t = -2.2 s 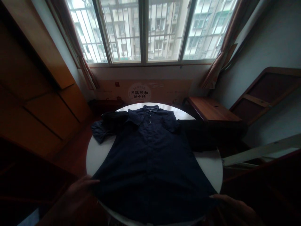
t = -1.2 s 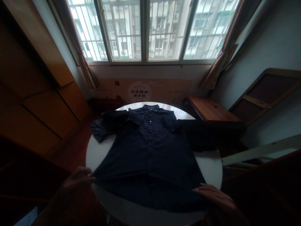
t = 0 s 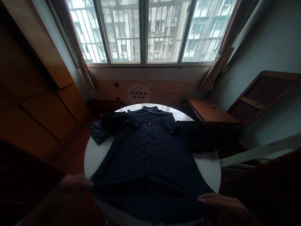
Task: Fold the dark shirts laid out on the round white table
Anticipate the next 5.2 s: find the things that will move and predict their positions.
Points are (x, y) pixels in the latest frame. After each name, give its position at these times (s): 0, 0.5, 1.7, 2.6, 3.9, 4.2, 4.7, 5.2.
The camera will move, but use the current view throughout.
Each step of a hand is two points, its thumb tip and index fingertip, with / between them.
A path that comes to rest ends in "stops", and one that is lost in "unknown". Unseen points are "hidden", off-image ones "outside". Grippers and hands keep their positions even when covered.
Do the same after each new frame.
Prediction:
navy button-up shirt: (149, 157) (149, 141) (150, 127) (148, 162) (149, 159) (150, 160) (146, 157) (148, 159)
left hand: (83, 189)/(92, 191) (103, 122)/(105, 125) (125, 137)/(132, 136) (124, 135)/(122, 131) (137, 135)/(138, 128) (146, 137)/(149, 131) (119, 143)/(121, 136) (129, 175)/(133, 160)

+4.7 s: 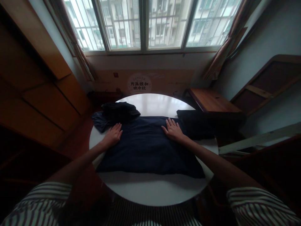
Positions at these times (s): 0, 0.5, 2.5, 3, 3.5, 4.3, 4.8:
navy button-up shirt: (147, 145) (149, 146) (166, 81) (156, 150) (157, 149) (155, 150) (154, 151)
left hand: (121, 132)/(123, 126) (132, 160)/(135, 147) (136, 99)/(142, 83) (123, 166)/(138, 161) (123, 155)/(124, 142) (125, 153)/(125, 143) (148, 134)/(151, 126)
right hand: (162, 128)/(165, 121) (163, 158)/(162, 144) (191, 61)/(187, 56) (203, 176)/(199, 165) unknown

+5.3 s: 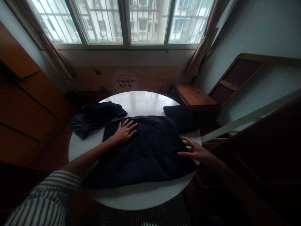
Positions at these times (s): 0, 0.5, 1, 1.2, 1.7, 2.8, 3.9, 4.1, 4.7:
navy button-up shirt: (142, 151) (142, 151) (144, 150) (144, 150) (141, 147) (158, 142) (165, 136) (167, 139) (165, 142)
left hand: (136, 131)/(137, 124) (131, 126)/(133, 121) (113, 124)/(114, 122) (112, 120)/(113, 121) (104, 130)/(99, 128) (174, 149)/(175, 133) (180, 173)/(178, 166) (165, 144)/(167, 144) (152, 116)/(148, 117)
right hand: (179, 154)/(175, 140) (193, 163)/(185, 146) (172, 121)/(173, 119) (173, 118)/(171, 117) (148, 136)/(145, 131) (156, 117)/(156, 115) (171, 115)/(174, 108) (175, 125)/(180, 117) (176, 144)/(179, 142)

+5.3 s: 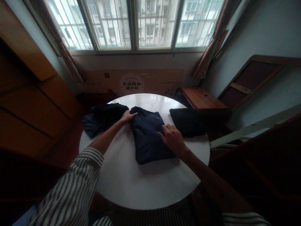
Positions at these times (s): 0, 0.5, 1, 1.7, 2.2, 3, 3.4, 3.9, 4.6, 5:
navy button-up shirt: (151, 136) (152, 133) (152, 137) (153, 137) (152, 135) (152, 137) (153, 137) (153, 149) (150, 128) (149, 128)
left hand: (139, 114)/(134, 114) (139, 113)/(134, 110) (152, 123)/(151, 117) (153, 125)/(152, 118) (151, 118)/(149, 113) (139, 118)/(136, 113) (142, 131)/(138, 119) (137, 138)/(135, 118) (138, 123)/(132, 114) (137, 130)/(133, 122)
right hand: (157, 133)/(158, 130) (138, 177)/(129, 153) (168, 164)/(157, 149) (177, 155)/(168, 153) (151, 167)/(142, 148) (158, 129)/(164, 128) (158, 127)/(159, 123) (172, 130)/(176, 110) (158, 121)/(160, 112) (161, 119)/(157, 115)

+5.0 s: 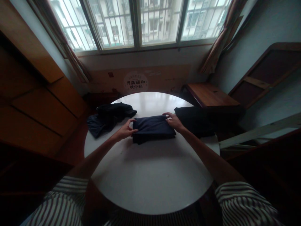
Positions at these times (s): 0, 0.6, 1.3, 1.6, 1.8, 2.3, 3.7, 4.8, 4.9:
navy button-up shirt: (153, 128) (152, 130) (152, 130) (155, 134) (154, 118) (154, 137) (153, 150) (169, 129) (184, 117)
left hand: (141, 131)/(136, 122) (133, 124)/(137, 119) (135, 117)/(137, 117) (143, 127)/(140, 125) (140, 115)/(139, 111) (143, 157)/(146, 148) (142, 146)/(145, 141) (159, 133)/(157, 124) (175, 120)/(172, 116)
right hand: (166, 119)/(162, 114) (137, 131)/(138, 121) (155, 126)/(156, 115) (161, 124)/(161, 121) (166, 114)/(161, 109) (174, 154)/(165, 147) (169, 146)/(178, 146) (182, 118)/(186, 106) (192, 105)/(195, 96)

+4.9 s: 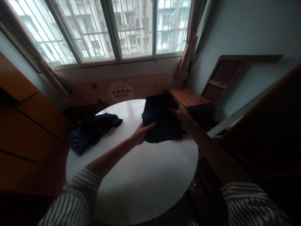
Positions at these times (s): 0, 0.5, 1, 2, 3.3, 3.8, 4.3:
navy button-up shirt: (162, 119) (175, 118) (173, 123) (169, 118) stops
crumpled black garment: (99, 124) (99, 124) (99, 124) (96, 118) (129, 137) (129, 134) (120, 137)
left hand: (156, 123)/(154, 120) (172, 120)/(172, 124) (169, 130)/(169, 124) (103, 106)/(104, 105) (134, 134)/(138, 137) (112, 119)/(114, 121) (86, 134)/(91, 130)
right hand: (168, 108)/(171, 99) (175, 110)/(174, 102) (162, 116)/(161, 111) (145, 133)/(142, 135) (137, 134)/(139, 135) (149, 126)/(149, 127) (149, 125)/(148, 123)

